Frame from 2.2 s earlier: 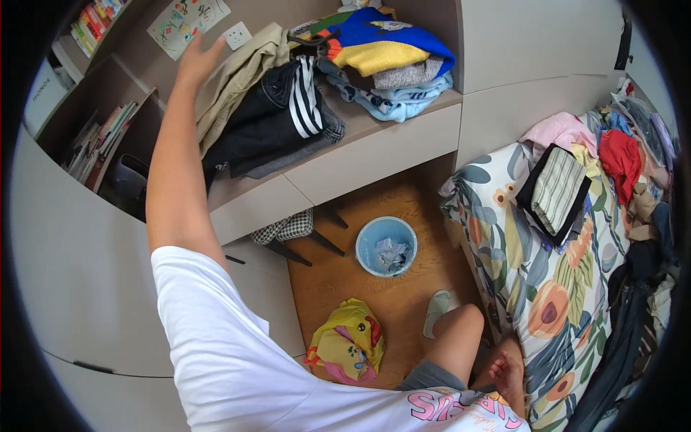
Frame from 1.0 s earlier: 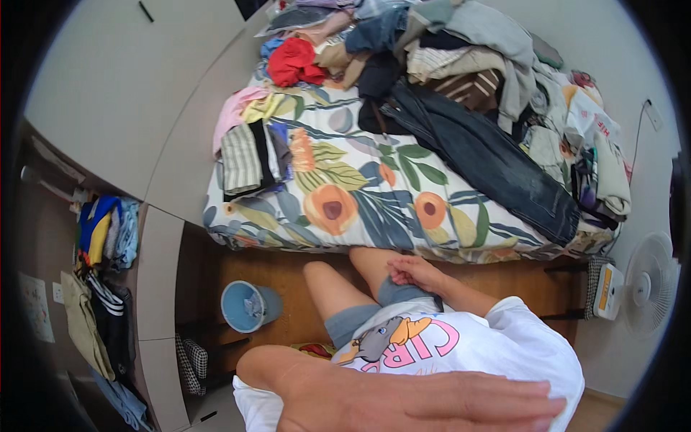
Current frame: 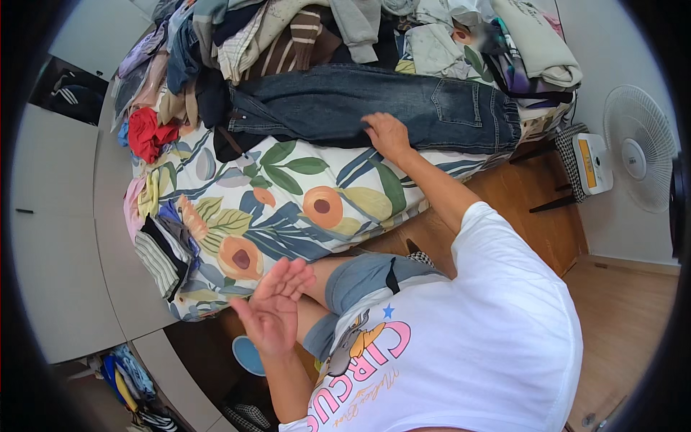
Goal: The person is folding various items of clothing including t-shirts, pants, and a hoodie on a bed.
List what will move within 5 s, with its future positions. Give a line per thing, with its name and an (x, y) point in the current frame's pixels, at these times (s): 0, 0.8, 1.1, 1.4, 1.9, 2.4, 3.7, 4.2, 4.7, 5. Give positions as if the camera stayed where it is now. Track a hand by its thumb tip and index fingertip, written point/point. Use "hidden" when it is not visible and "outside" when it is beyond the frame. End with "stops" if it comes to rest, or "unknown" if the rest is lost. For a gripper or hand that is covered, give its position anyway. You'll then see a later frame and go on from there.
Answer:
dark blue jeans: (373, 106) (339, 157) (329, 179) (317, 198) (321, 204) (304, 212) (293, 216) (282, 264) (246, 342) (251, 340)
left hand: (228, 303)/(283, 263) (311, 254)/(318, 245) (346, 249)/(336, 231) (339, 249)/(337, 232) (316, 249)/(319, 232) (364, 247)/(344, 237) (334, 255)/(338, 251) (282, 404)/(252, 381) outside outside
right hand: (366, 137)/(364, 123) (460, 147)/(469, 136) (354, 264)/(351, 233) (365, 248)/(355, 217) (399, 211)/(383, 198) (365, 211)/(367, 215) (390, 253)/(361, 240) (310, 371)/(254, 360) (265, 196)/(237, 190) (267, 212)/(251, 217)

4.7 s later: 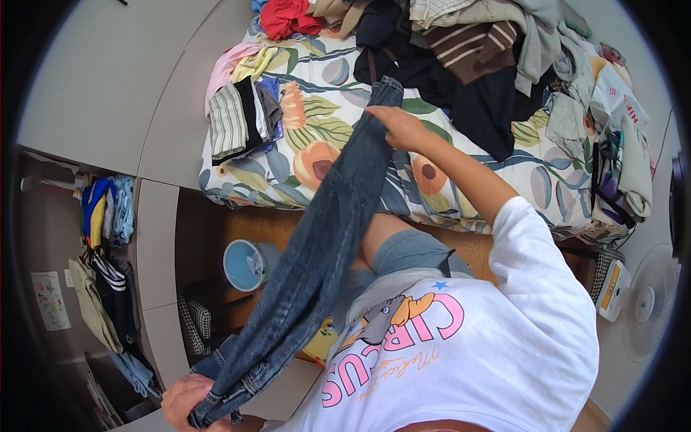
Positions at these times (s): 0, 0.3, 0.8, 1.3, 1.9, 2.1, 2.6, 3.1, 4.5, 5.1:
dark blue jeans: (318, 243) (311, 241) (412, 130) (463, 160) (430, 159) (424, 159) (448, 161) (454, 162) (184, 282) (78, 301)
left hand: (228, 425)/(202, 389) (197, 431)/(174, 405) (139, 225)/(127, 230) (301, 204)/(306, 185) (298, 187)/(301, 192) (302, 183)/(305, 189) (402, 172)/(385, 139) (392, 171)/(373, 163) (213, 277)/(215, 260) (87, 296)/(91, 298)
right hand: (390, 131)/(369, 109) (371, 147)/(353, 141) (629, 93)/(632, 82) (567, 209)/(566, 209) (531, 169)/(534, 157) (493, 192)/(491, 178) (528, 174)/(531, 174) (520, 164)/(519, 161) (477, 139)/(475, 136) (476, 160)/(486, 149)

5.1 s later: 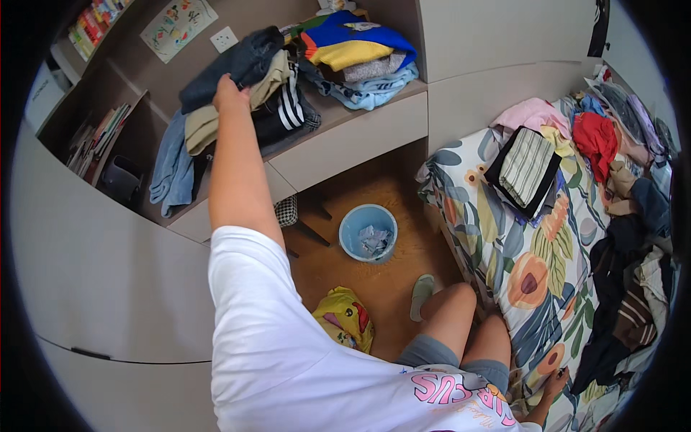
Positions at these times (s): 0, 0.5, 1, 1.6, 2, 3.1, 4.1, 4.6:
dark blue jeans: (232, 67) (220, 81) (237, 73) hidden hidden (221, 76) stops
grey printed hoodie: hidden hidden hidden hidden hidden (575, 342) (562, 358) hidden
left hand: (228, 72)/(227, 78) (212, 91)/(217, 89) (235, 76)/(223, 96) (547, 302)/(557, 265) (518, 339)/(548, 301) (517, 338)/(533, 315) (514, 310)/(533, 298) unknown
right hand: (557, 369)/(566, 368) (556, 370)/(566, 366) (549, 374)/(561, 372) (548, 366)/(558, 364) (637, 339)/(647, 338) (588, 379)/(589, 379) (536, 397)/(547, 384) unknown

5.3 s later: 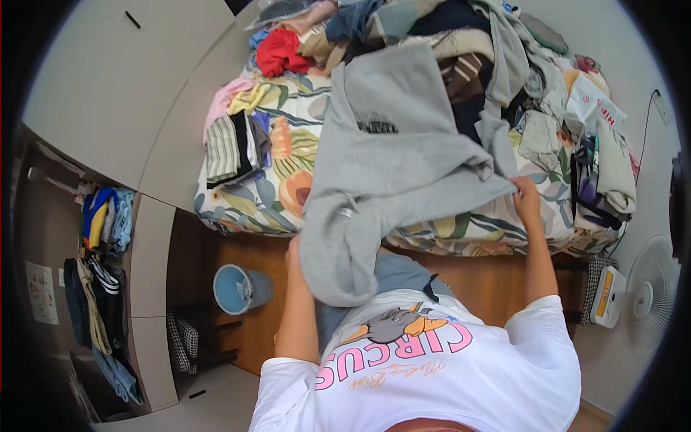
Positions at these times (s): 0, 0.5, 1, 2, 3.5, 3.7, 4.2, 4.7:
grey printed hoodie: (389, 162) (393, 184) (388, 182) (372, 168) (373, 197) (381, 192) (361, 207) (371, 205)
left hand: (312, 237)/(315, 232) (321, 272)/(335, 269) (351, 309)/(338, 286) (329, 316)/(328, 306) (331, 347)/(331, 336) (317, 339)/(316, 330) (328, 350)/(327, 340) (297, 301)/(290, 289)
right hand: (517, 194)/(512, 180) (529, 206)/(527, 196) (482, 159)/(488, 153) (462, 82)/(463, 79) (544, 211)/(533, 213) (556, 200)/(551, 196) (403, 217)/(391, 218) (444, 239)/(438, 224)

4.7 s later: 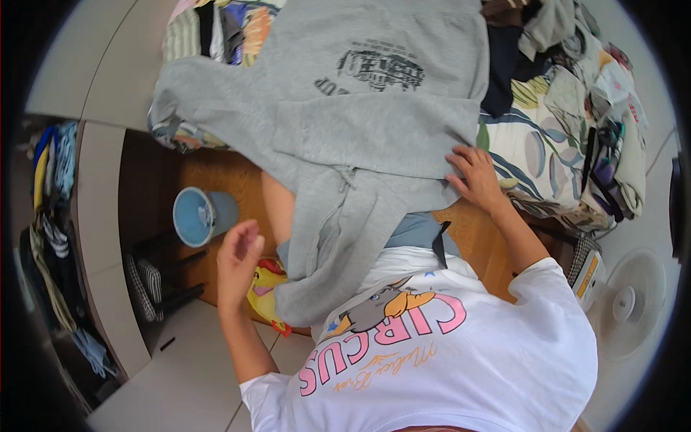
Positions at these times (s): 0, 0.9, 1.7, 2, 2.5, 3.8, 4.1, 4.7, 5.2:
grey printed hoodie: (367, 119) (389, 103) (379, 103) (355, 108) (360, 99) (390, 109) (385, 117) (383, 107) (381, 92)
left hand: (265, 243)/(256, 226) (414, 152)/(416, 123) (434, 190)/(438, 167) (228, 133)/(221, 131) (188, 113)/(196, 111) (299, 157)/(311, 125) (273, 191)/(287, 156) (268, 270)/(292, 255) (285, 52)/(276, 50)
right hand: (454, 176)/(451, 156) (462, 102)/(466, 100) (465, 100)/(477, 72) (384, 166)/(375, 125) (336, 150)/(322, 126) (490, 143)/(502, 122) (484, 182)/(491, 157) (395, 226)/(382, 210) (443, 171)/(434, 167)

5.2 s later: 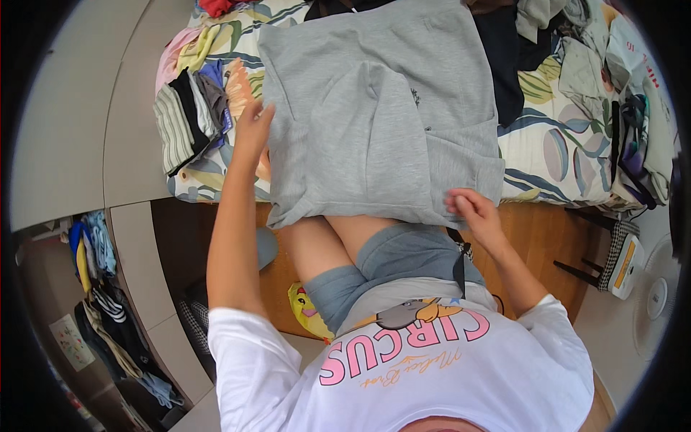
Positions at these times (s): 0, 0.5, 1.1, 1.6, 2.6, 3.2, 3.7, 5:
grey printed hoodie: (380, 124) (385, 124) (372, 193) (378, 128) (377, 126) (371, 124) (322, 195) (266, 68)
left hand: (272, 106)/(265, 103) (294, 214)/(282, 203) (252, 270)/(249, 271) (249, 93)/(252, 97) (287, 140)/(259, 127) (287, 139)/(288, 128) (232, 235)/(234, 210) (318, 134)/(321, 132)
right hand: (458, 200)/(448, 195) (480, 235)/(476, 212) (538, 258)/(539, 263) (504, 57)/(504, 61) (504, 103)/(516, 88) (489, 108)/(481, 104) (449, 88)/(432, 66) outside

